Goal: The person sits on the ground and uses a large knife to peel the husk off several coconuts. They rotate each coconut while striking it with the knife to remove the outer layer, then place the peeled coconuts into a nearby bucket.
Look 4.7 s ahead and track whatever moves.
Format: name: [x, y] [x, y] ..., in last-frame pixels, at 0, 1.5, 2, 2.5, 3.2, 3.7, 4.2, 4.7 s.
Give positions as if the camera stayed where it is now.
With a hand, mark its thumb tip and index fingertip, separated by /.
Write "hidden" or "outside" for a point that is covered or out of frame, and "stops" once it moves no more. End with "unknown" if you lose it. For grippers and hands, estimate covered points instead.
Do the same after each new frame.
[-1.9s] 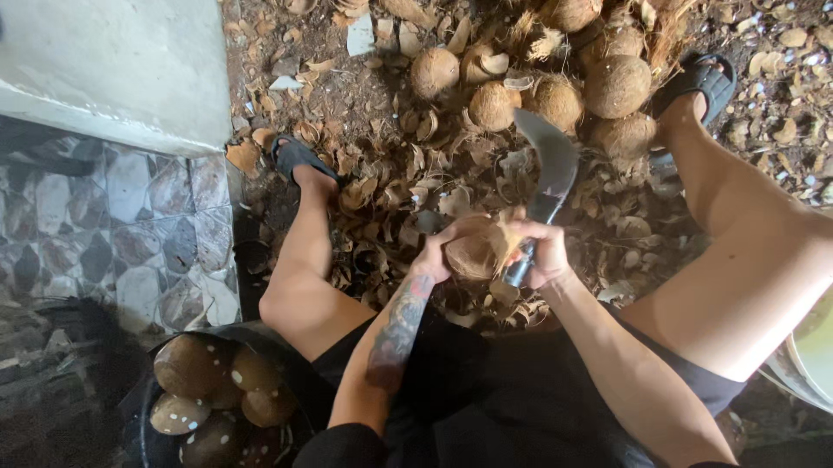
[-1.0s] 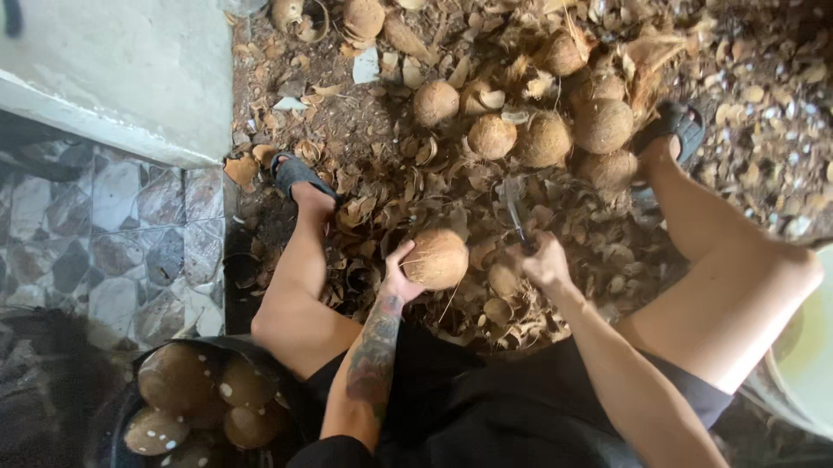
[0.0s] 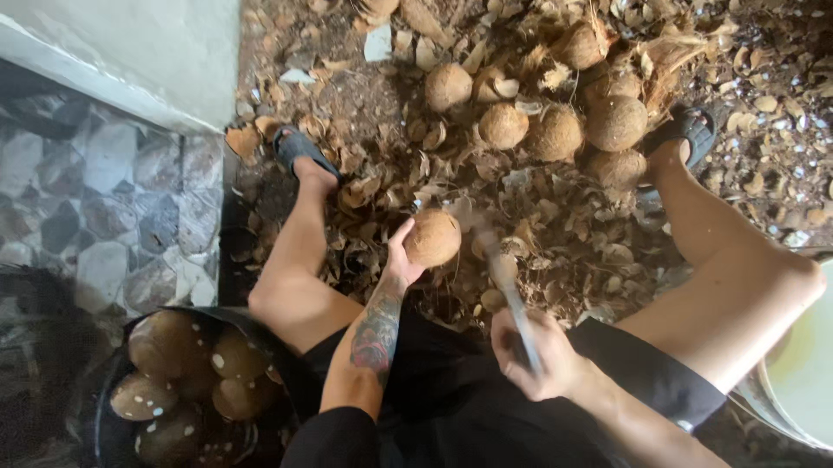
large curved knife: [512, 299] [518, 277] [503, 296] [499, 291] [505, 263] [500, 279] [517, 301] [520, 308]
right hand: [492, 359]/[499, 362] [505, 321]/[512, 352] [493, 335]/[492, 338] [499, 332]/[508, 342] [510, 328]/[525, 348] [506, 335]/[515, 354] [505, 331]/[512, 361] [511, 347]/[513, 363]

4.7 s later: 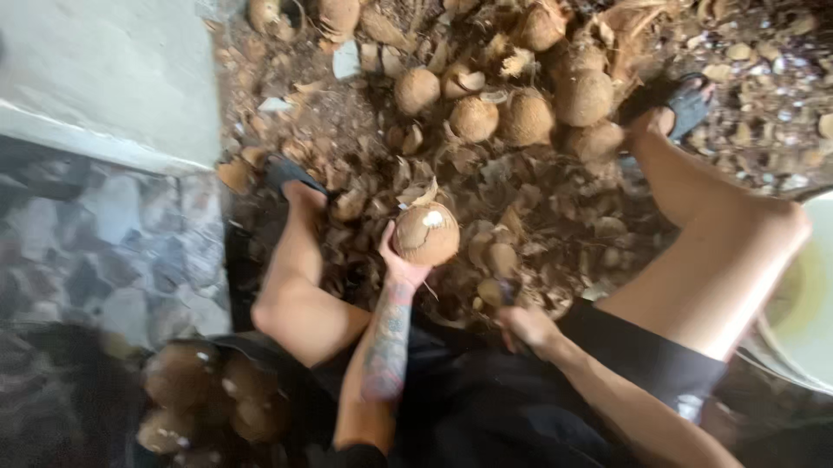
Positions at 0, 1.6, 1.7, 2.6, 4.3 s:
brown coconut: [427, 234] [427, 240] [417, 238] [419, 243] [417, 250]
large curved knife: [505, 294] [561, 287] [499, 295] [602, 293] [469, 286]
right hand: [501, 334]/[506, 349] [521, 359]/[533, 342] [488, 315]/[498, 336] [503, 277]/[522, 290] [478, 352]/[472, 355]

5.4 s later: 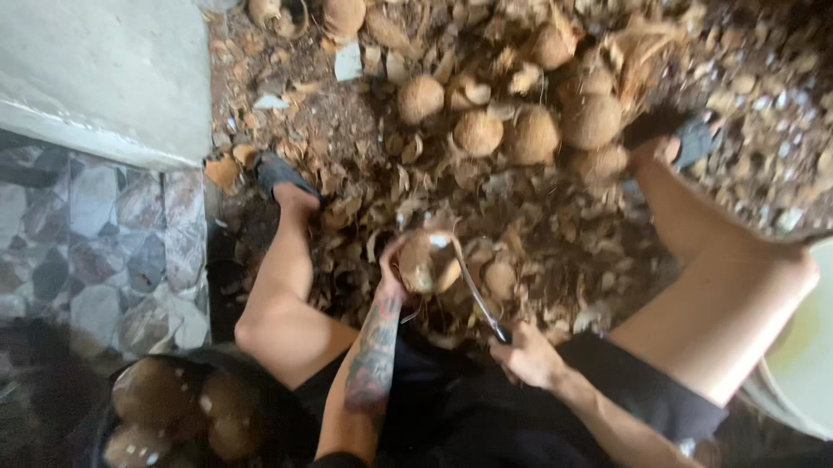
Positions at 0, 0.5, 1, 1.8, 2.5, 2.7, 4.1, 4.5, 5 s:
brown coconut: [428, 261] [421, 231] [423, 249] [420, 257] [425, 249] [419, 253] [423, 257] [419, 254] [423, 245]
large curved knife: [479, 299] [470, 291] [486, 298] [481, 280] [553, 318] [497, 277] [580, 340] [486, 283] [473, 287]
left hand: [399, 238]/[420, 239] [379, 227]/[441, 220] [399, 236]/[415, 229] [407, 241]/[429, 237] [393, 233]/[414, 229] [387, 234]/[406, 222] [392, 243]/[421, 241] [408, 234]/[427, 231] [395, 244]/[414, 233]
right hand: [492, 353]/[508, 365] [482, 362]/[477, 364] [488, 357]/[500, 358] [492, 346]/[506, 362] [478, 345]/[488, 305] [490, 327]/[498, 351] [527, 394]/[523, 378] [502, 347]/[511, 350] [489, 352]/[496, 374]

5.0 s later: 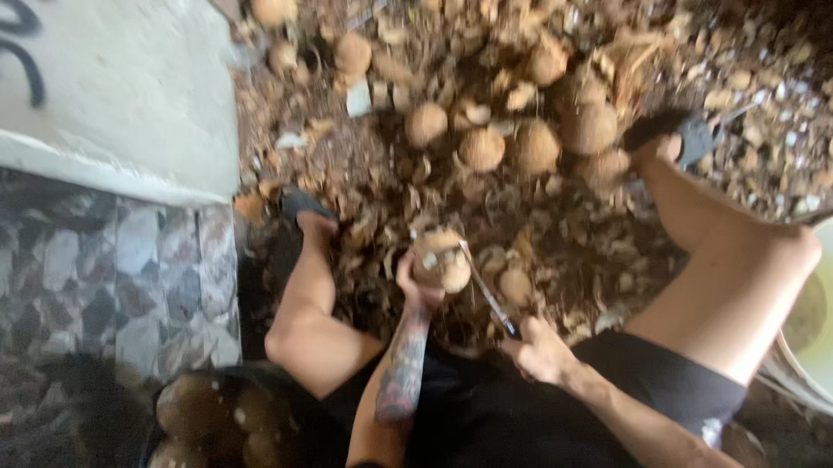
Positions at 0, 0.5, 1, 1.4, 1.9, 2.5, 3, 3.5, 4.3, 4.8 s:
brown coconut: [440, 263] [446, 277] [444, 286] [442, 272] [442, 277] [440, 262] [436, 265] [438, 259] [443, 266] [448, 268]
large curved knife: [489, 296] [516, 312] [540, 337] [573, 326] [581, 363] [520, 331] [471, 301] [485, 309] [502, 311] [503, 302]
left hand: [413, 263]/[431, 252] [413, 262]/[432, 254] [405, 266]/[431, 264] [418, 258]/[438, 256] [422, 260]/[443, 261] [408, 261]/[431, 252] [411, 252]/[417, 237] [413, 248]/[429, 246] [414, 259]/[435, 255] [419, 250]/[443, 244]
right hand: [509, 360]/[518, 380] [516, 349]/[532, 368] [523, 348]/[534, 368] [517, 328]/[532, 357] [530, 356]/[527, 365] [506, 378]/[507, 379] [501, 345]/[501, 344] [498, 341]/[505, 345] [513, 355]/[515, 359] [514, 356]/[527, 364]

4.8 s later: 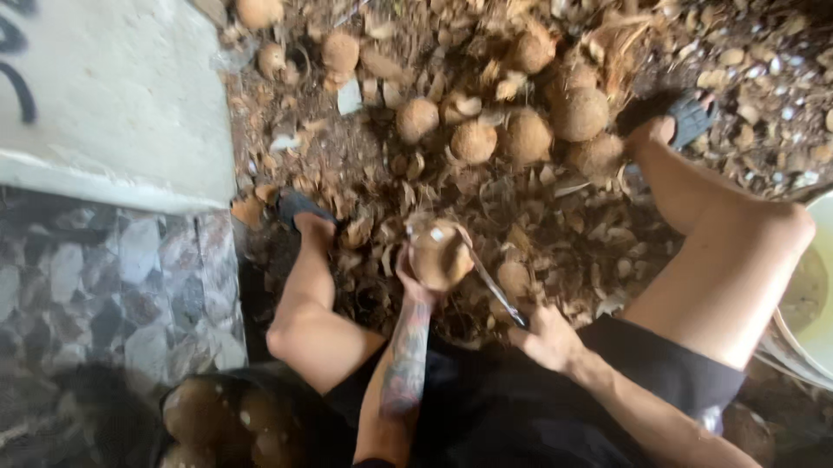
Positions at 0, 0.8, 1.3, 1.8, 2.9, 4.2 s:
brown coconut: [440, 255] [440, 245] [447, 249] [464, 218] outside outside
large curved knife: [495, 286] [500, 265] [502, 280] [590, 279] [778, 330] [815, 323]
left hand: [410, 238]/[434, 232] [406, 239]/[443, 228] [414, 239]/[442, 230] [433, 202]/[459, 198] outside outside
right hand: [508, 338]/[521, 345] [506, 334]/[516, 339] [508, 322]/[513, 334] [583, 358]/[585, 372] [747, 392]/[749, 394] [782, 374]/[781, 378]

